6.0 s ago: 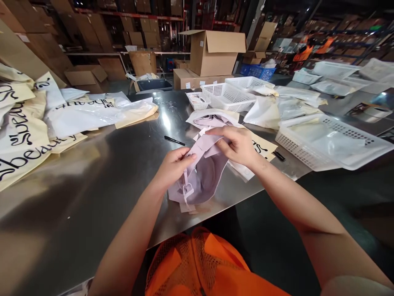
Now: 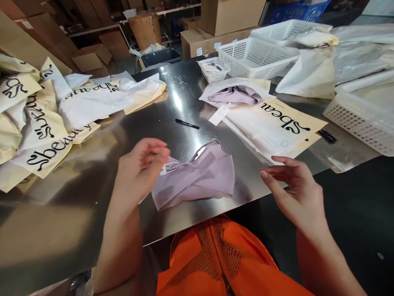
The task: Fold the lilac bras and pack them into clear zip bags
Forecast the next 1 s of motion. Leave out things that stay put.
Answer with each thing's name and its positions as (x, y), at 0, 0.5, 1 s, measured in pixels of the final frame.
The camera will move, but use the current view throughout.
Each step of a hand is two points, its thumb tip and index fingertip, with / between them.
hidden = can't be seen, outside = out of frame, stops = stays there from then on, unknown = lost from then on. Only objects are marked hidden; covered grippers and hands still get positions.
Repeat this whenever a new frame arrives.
lilac bra with white tags: (197, 177) (193, 183) (359, 172)
right hand: (262, 174)/(272, 160) (183, 184)/(193, 175) (284, 144)/(265, 157)

